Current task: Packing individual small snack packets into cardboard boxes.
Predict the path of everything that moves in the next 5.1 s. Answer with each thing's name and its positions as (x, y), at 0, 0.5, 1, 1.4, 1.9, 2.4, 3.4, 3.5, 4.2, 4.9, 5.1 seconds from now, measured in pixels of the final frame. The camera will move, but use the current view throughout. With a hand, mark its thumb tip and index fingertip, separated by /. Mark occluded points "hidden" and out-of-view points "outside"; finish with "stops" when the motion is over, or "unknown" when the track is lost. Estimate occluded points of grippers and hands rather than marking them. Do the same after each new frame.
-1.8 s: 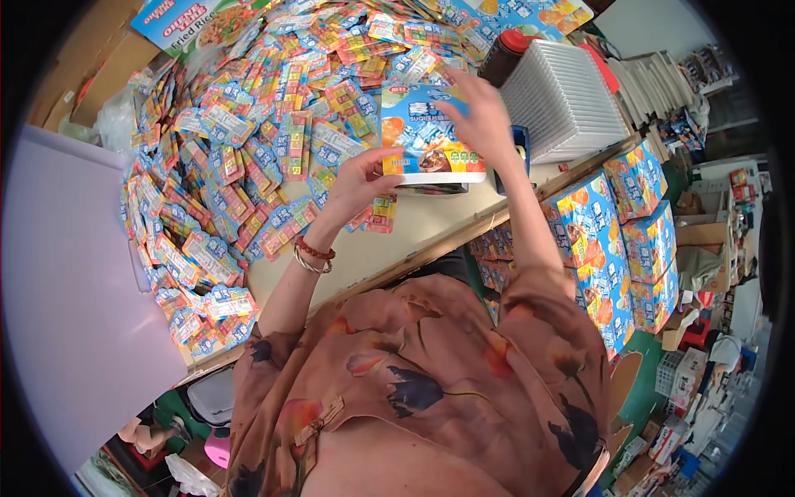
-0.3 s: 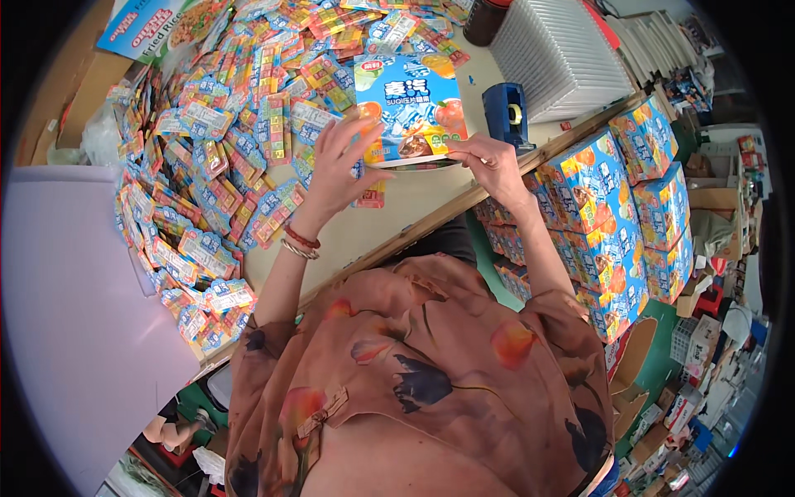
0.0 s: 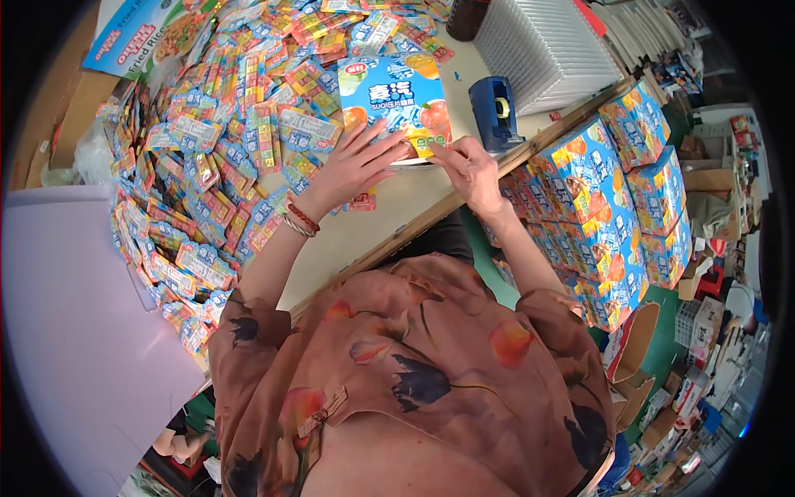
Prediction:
blue printed snack box: (394, 108) (393, 108) (396, 109) (395, 110) (403, 108) (405, 105) (399, 106) (400, 104) (418, 127) (606, 170) (596, 158)
strip of clear tape: hidden hidden hidden (519, 148) (509, 152) (431, 157) hidden hidden hidden hidden hidden
left hand: (386, 175)/(408, 145) (389, 170)/(406, 150) (393, 169)/(404, 155) (394, 167)/(404, 154) (414, 163)/(424, 146) (415, 164)/(427, 144) (418, 163)/(421, 144) (414, 163)/(420, 144) (398, 195)/(365, 147) (419, 215)/(426, 176) (380, 212)/(380, 179)
right hand: (438, 162)/(432, 148) (430, 170)/(429, 154) (522, 131)/(525, 137) (521, 152)/(515, 160) (511, 149)/(504, 157) (434, 157)/(431, 164) (477, 150)/(477, 139) (479, 139)/(482, 128) (464, 144)/(469, 115) (635, 196)/(636, 191) (633, 184)/(631, 180)

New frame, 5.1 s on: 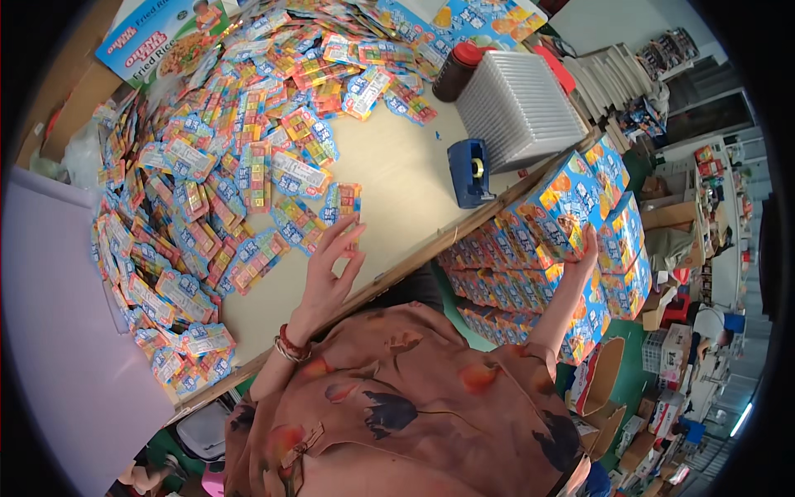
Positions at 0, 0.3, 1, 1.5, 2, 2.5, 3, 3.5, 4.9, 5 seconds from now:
blue snack box with white interior: hidden hidden (468, 14) (465, 10) (460, 10) (341, 28) (311, 188) (329, 192) (378, 168) (378, 169)
left hand: (365, 258)/(367, 228) (345, 258)/(343, 232) (338, 289)/(320, 255) (338, 286)/(319, 253) unknown
right hand: (593, 229)/(591, 225) (605, 215)/(615, 210) (504, 9)/outside (485, 8)/outside (448, 16)/(446, 17) (379, 24)/(369, 25) (323, 165)/(300, 171) (335, 181)/(327, 175) (377, 151)/(373, 148) (370, 152)/(358, 147)

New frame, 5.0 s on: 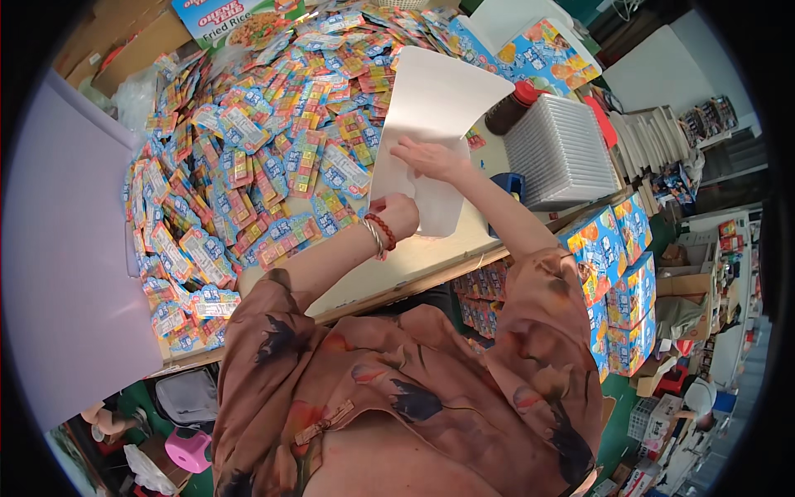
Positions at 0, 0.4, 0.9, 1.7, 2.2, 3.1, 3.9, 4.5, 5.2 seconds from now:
blue snack box with white interior: (420, 184) (420, 183) (413, 179) (417, 172) (417, 172) (436, 180) (451, 168) stops
clear plastic tray: hidden hidden (572, 143) (574, 141) (615, 86) (439, 186) hidden hidden hidden
bunch of colorful snack packets: hidden hidden hidden hidden hidden hidden hidden (302, 251) (344, 199)
colorful snack packet: (378, 222) (378, 222) (378, 222) (378, 222) (378, 222) (378, 222) (378, 222) (370, 226) (344, 247)
colorful snack packet: (335, 218) (335, 218) (335, 218) (335, 218) (335, 218) (335, 218) (335, 218) (335, 218) (345, 199)
left hand: (406, 225)/(391, 213) (413, 230)/(426, 181) (422, 222)/(423, 179) (478, 195)/(499, 168) (471, 240)/(501, 214) (387, 212)/(358, 178) (328, 251)/(308, 223) (306, 256)/(301, 249) (360, 219)/(328, 207)
right hand: (414, 167)/(405, 160) (430, 175)/(418, 160) (584, 192)/(587, 185) (591, 148)/(592, 149) (646, 86)/(644, 73) (426, 137)/(419, 129) (401, 208)/(397, 196) (395, 236)/(377, 212) (371, 179)/(368, 148)

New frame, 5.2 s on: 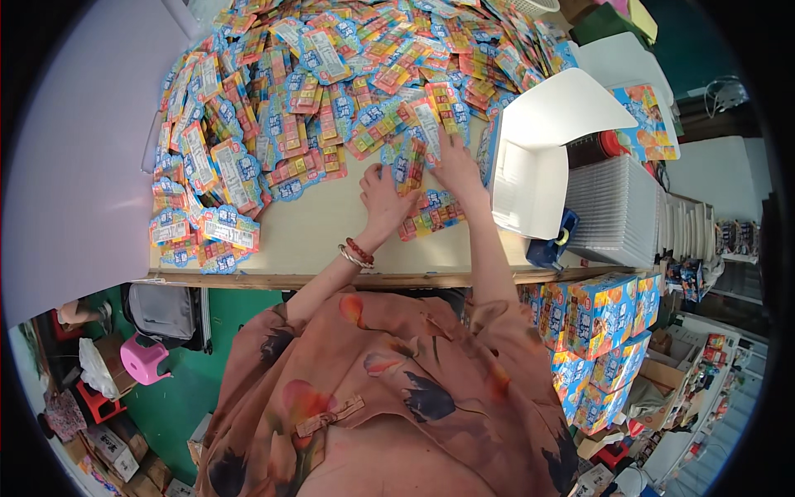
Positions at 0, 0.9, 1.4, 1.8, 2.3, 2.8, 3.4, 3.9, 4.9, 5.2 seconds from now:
bunch of colorful snack packets: (402, 166) (417, 164) (442, 146) (442, 158) (425, 165) (387, 208) (378, 213) (370, 205) (368, 211) (369, 216)
white-backed snack packet: (426, 127) (444, 136) (441, 144) hidden hidden hidden hidden hidden hidden hidden
colorful snack packet: (378, 127) (378, 127) (391, 135) (400, 135) (377, 160) (367, 169) (370, 181) hidden hidden hidden
left hand: (411, 192)/(383, 168) (420, 180)/(390, 158) (392, 146)/(381, 123) (401, 142)/(393, 107) (380, 170)/(374, 129) (369, 175)/(380, 135) (370, 208)/(375, 154) (365, 206)/(378, 148) (354, 232)/(348, 178) (350, 235)/(352, 189)
right hand: (437, 157)/(447, 127) (437, 160)/(460, 141) (448, 163)/(462, 150) (453, 176)/(459, 161) (417, 195)/(410, 196) (408, 199)/(400, 207) (410, 183)/(405, 176) (427, 239)/(429, 182) (370, 174)/(366, 170) (441, 127)/(473, 110)

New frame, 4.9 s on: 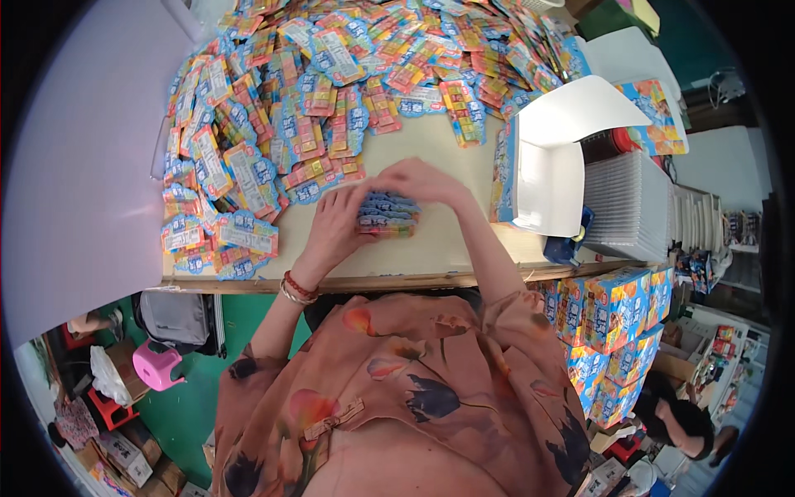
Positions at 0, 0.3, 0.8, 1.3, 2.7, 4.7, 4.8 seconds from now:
colorful snack packet: (463, 112) (461, 112) (364, 202) hidden hidden hidden hidden
left hand: (373, 235)/(367, 180) (370, 238)/(372, 191) (367, 243)/(347, 188) (369, 246)/(357, 203) (366, 250)/(361, 204) (370, 239)/(344, 181) (369, 236)/(338, 178)
right hand: (388, 175)/(383, 172) (455, 127)/(486, 109) (383, 183)/(380, 184) (409, 53)/(454, 53) (408, 20)/(420, 17) (425, 181)/(414, 161) (416, 186)/(403, 165)

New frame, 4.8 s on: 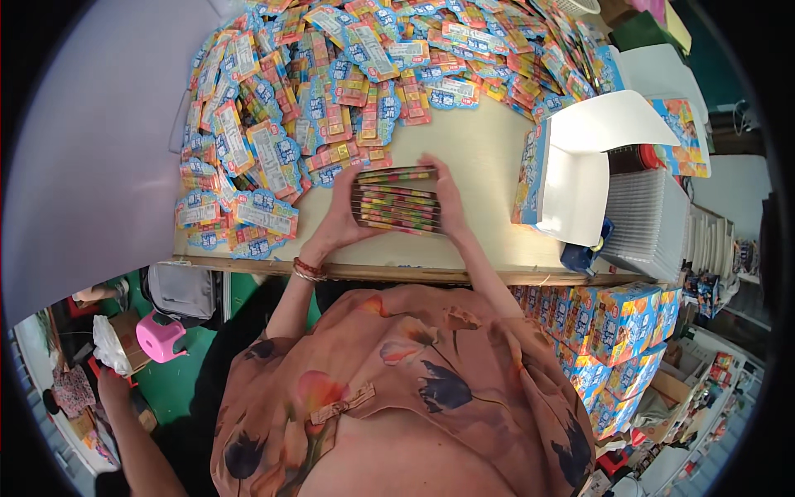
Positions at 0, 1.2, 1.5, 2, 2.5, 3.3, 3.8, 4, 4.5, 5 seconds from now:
white-backed snack packet: hidden (393, 95) (398, 118) (415, 157) (394, 184) hidden hidden hidden hidden hidden
colorful snack packet: hidden hidden hidden (413, 99) (393, 137) (393, 179) hidden hidden hidden hidden
left hand: (388, 225)/(362, 164) (381, 242)/(347, 176) (382, 241)/(361, 177) (380, 245)/(366, 184) (383, 245)/(364, 186) (386, 245)/(339, 175) (382, 247)/(355, 172) stops
right hand: (440, 180)/(427, 157) (417, 183)/(410, 175) (391, 130)/(394, 86) (440, 158)/(434, 153) (407, 121)/(404, 117) (442, 161)/(418, 152) unknown

